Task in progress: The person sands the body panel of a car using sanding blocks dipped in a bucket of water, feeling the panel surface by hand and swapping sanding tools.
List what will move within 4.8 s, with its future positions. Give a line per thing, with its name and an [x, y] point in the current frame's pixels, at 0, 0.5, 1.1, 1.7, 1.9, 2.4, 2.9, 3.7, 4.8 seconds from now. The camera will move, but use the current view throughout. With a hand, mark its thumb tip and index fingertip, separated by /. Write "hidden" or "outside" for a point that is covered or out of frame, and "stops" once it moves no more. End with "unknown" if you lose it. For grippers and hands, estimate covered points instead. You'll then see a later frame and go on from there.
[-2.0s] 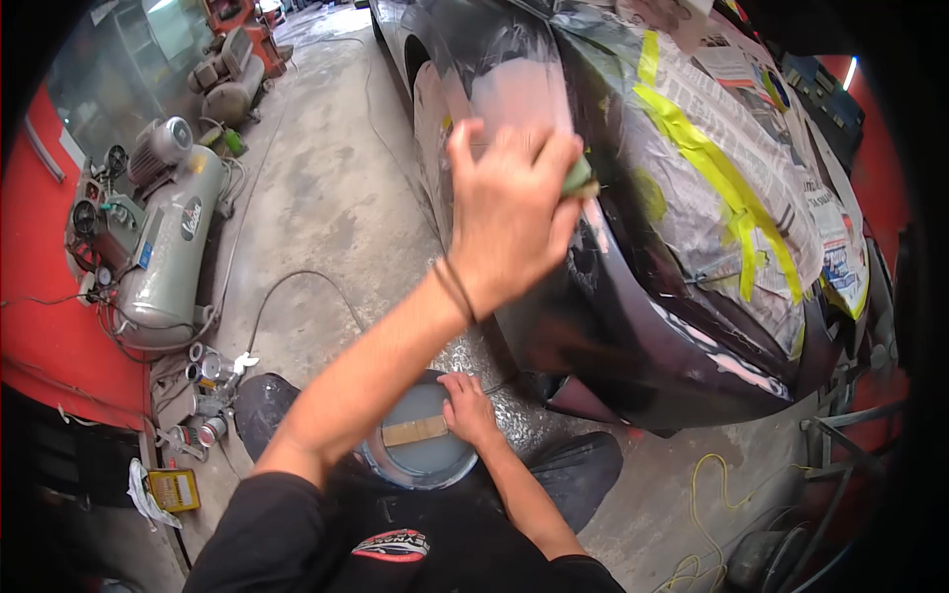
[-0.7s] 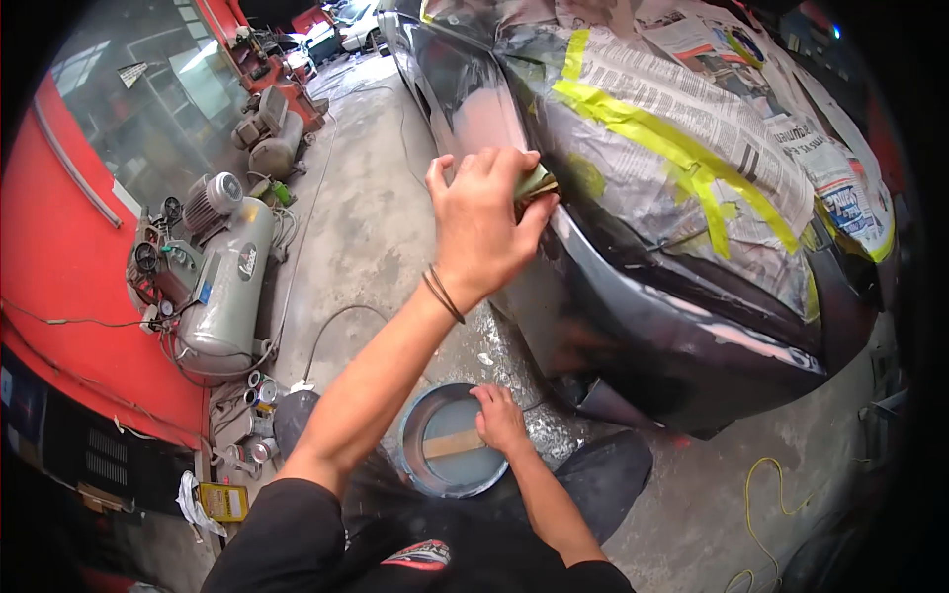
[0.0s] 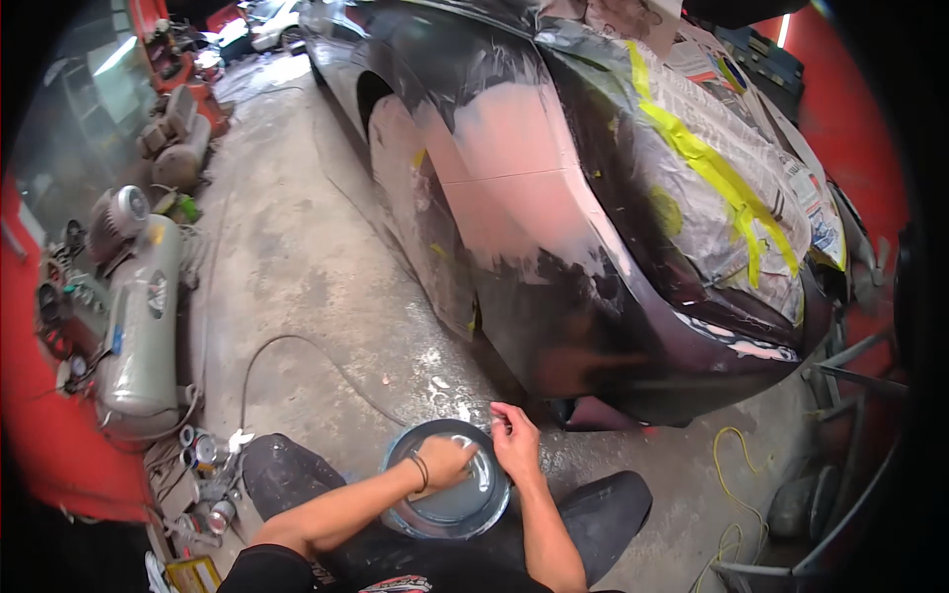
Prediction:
green sanding block with sandpaper: [514, 407] [474, 481] [551, 371] [599, 238] [596, 193] [576, 196] [556, 160] [561, 102] [592, 239]
left hand: [466, 475]/[474, 450] [491, 475]/[506, 470] [497, 427]/[521, 411] [482, 451]/[492, 437] stops
right hand: [496, 424]/[494, 407] [517, 484]/[516, 482] [533, 396]/[577, 373] [586, 246]/[609, 216] [578, 212]/[607, 190] [558, 196]/[587, 179] [540, 163]/[567, 147] [544, 116]/[574, 97] [578, 241]/[603, 220]

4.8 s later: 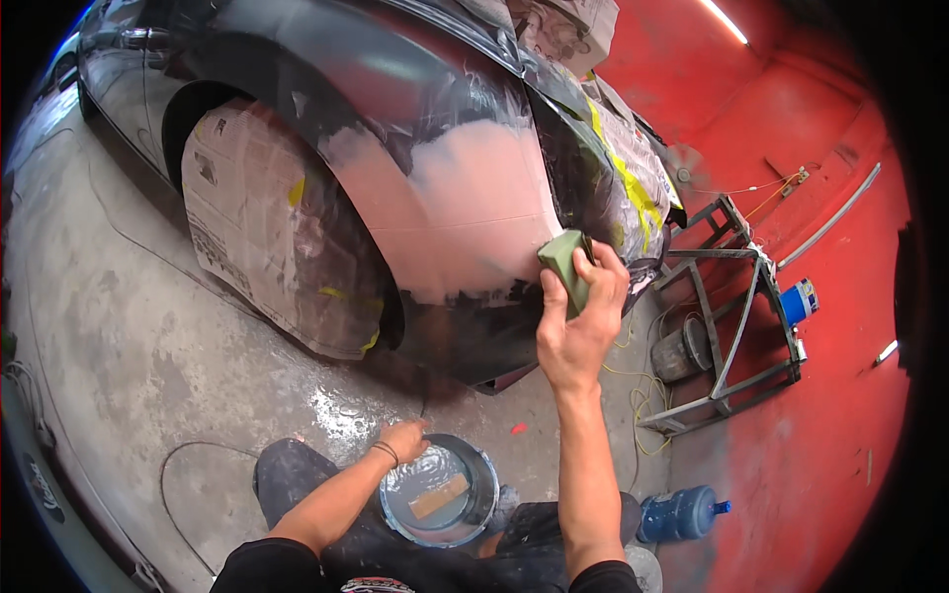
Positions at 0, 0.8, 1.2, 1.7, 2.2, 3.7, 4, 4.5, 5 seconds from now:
green sanding block with sandpaper: [565, 264] [551, 189] [537, 203] [534, 181] [539, 160] [569, 261] [577, 273] [587, 287] [570, 270]
right hand: [548, 265]/[575, 248] [531, 201]/[564, 189] [519, 196]/[550, 186] [514, 178]/[547, 170] [521, 172]/[555, 158] [564, 279]/[584, 256] [574, 294]/[593, 270] [581, 300]/[599, 276] [556, 273]/[579, 254]

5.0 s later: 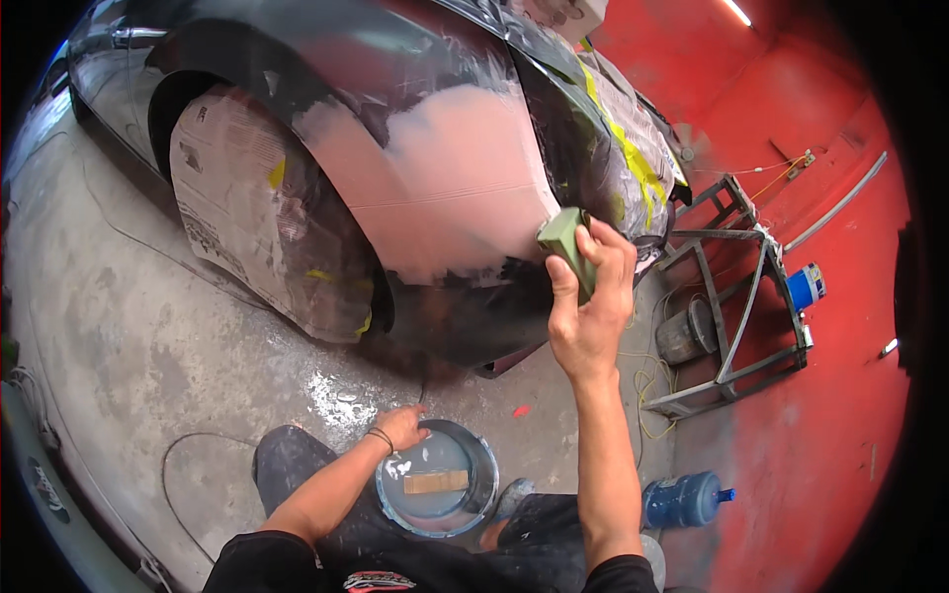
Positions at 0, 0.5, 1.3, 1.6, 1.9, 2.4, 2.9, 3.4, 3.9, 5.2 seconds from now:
green sanding block with sandpaper: [566, 245] [554, 217] [541, 156] [531, 159] [532, 337] [484, 397] [453, 433] [445, 423] [524, 235] [528, 238]
left hand: [427, 433]/[424, 410] [428, 433]/[424, 408] [432, 436]/[428, 410] [423, 429]/[418, 403] [449, 436]/[441, 424] [391, 453]/[386, 452] [428, 454]/[409, 431] [464, 427]/[412, 403] [513, 259]/[537, 211] [517, 246]/[539, 201]
right hand: [552, 249]/[577, 228] [541, 224]/[569, 210] [524, 172]/[557, 158] [514, 165]/[550, 149] [523, 353]/[541, 330] [415, 461]/[412, 456] [447, 407]/[437, 428] [437, 401]/[423, 411] [417, 445]/[403, 422] [414, 454]/[398, 435]

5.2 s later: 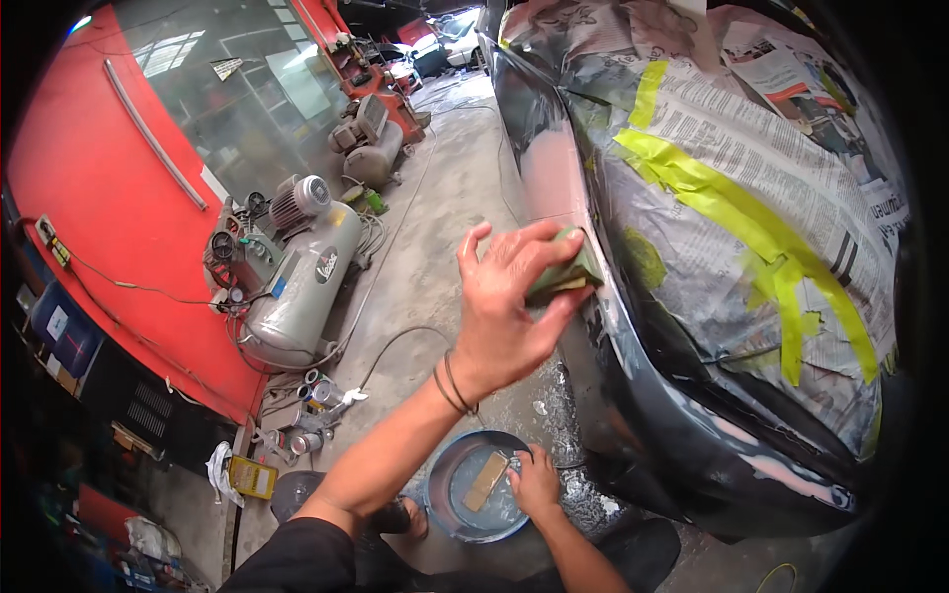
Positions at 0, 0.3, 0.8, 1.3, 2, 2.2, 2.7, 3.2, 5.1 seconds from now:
green sanding block with sandpaper: [565, 268] [568, 236] [546, 157] [552, 169] [544, 128] [552, 139] [545, 132] [564, 218] [562, 227]
left hand: [570, 280]/[570, 229] [565, 246]/[573, 196] [570, 193]/[561, 147] [563, 178]/[556, 138] [563, 150]/[556, 108] [564, 162]/[561, 119] [565, 163]/[558, 120] [570, 236]/[571, 187] [569, 240]/[564, 192]

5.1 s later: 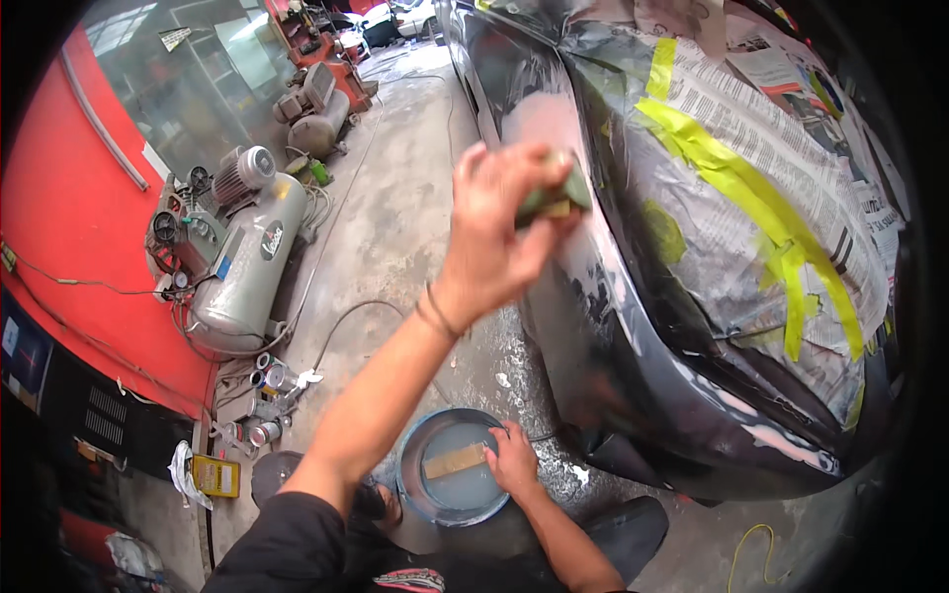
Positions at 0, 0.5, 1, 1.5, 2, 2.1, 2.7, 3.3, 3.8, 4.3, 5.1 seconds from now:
green sanding block with sandpaper: [555, 193] [543, 134] [575, 231] [537, 161] [537, 134] [540, 138] [536, 92] [591, 271] [594, 294] [446, 392] [473, 414]
left hand: [560, 207]/[561, 156] [557, 176]/[557, 129] [574, 234]/[572, 181] [554, 197]/[548, 145] [556, 167]/[550, 116] [556, 175]/[550, 125] [558, 124]/[550, 86] [571, 295]/[596, 240] [587, 325]/[602, 269] [448, 403]/[436, 379] [478, 426]/[480, 399]
right hand: [484, 451]/[491, 429] [483, 449]/[489, 428] [485, 451]/[492, 428] [483, 451]/[490, 429] [484, 451]/[492, 429] [486, 451]/[493, 428] [485, 450]/[491, 428] [483, 452]/[488, 429] [482, 447]/[485, 427] [493, 463]/[499, 471] [539, 140]/[543, 60]

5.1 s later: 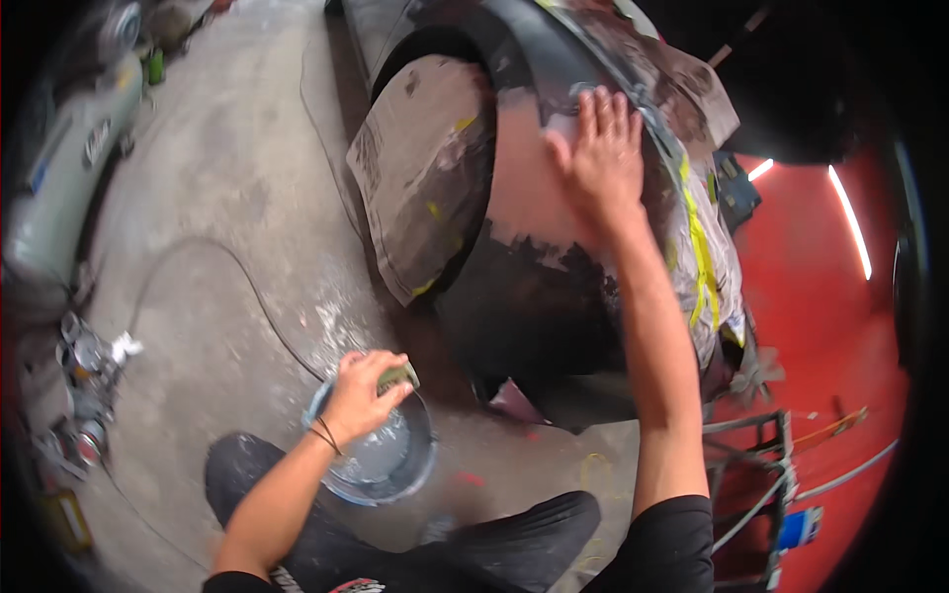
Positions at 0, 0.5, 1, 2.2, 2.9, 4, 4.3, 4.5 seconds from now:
green sanding block with sandpaper: [396, 380] [323, 378] [310, 364] hidden [571, 182] hidden hidden [371, 411]
wooden sanding block: [355, 435] [355, 435] [355, 435] [355, 435] [355, 435] [401, 444] [432, 439] [450, 432]
left hand: [406, 391]/[400, 363] [336, 361]/[335, 352] [316, 346]/[312, 345] [344, 424]/[334, 405] [596, 189]/[563, 152] [352, 418]/[343, 411] [357, 423]/[353, 416] [369, 406]/[365, 400]
right hand: [545, 143]/[587, 95] [365, 423]/[368, 421] [317, 428]/[314, 421] [360, 434]/[358, 425] [373, 396]/[379, 377] [388, 446]/[381, 437] [447, 410]/[407, 422] [464, 401]/[416, 412]

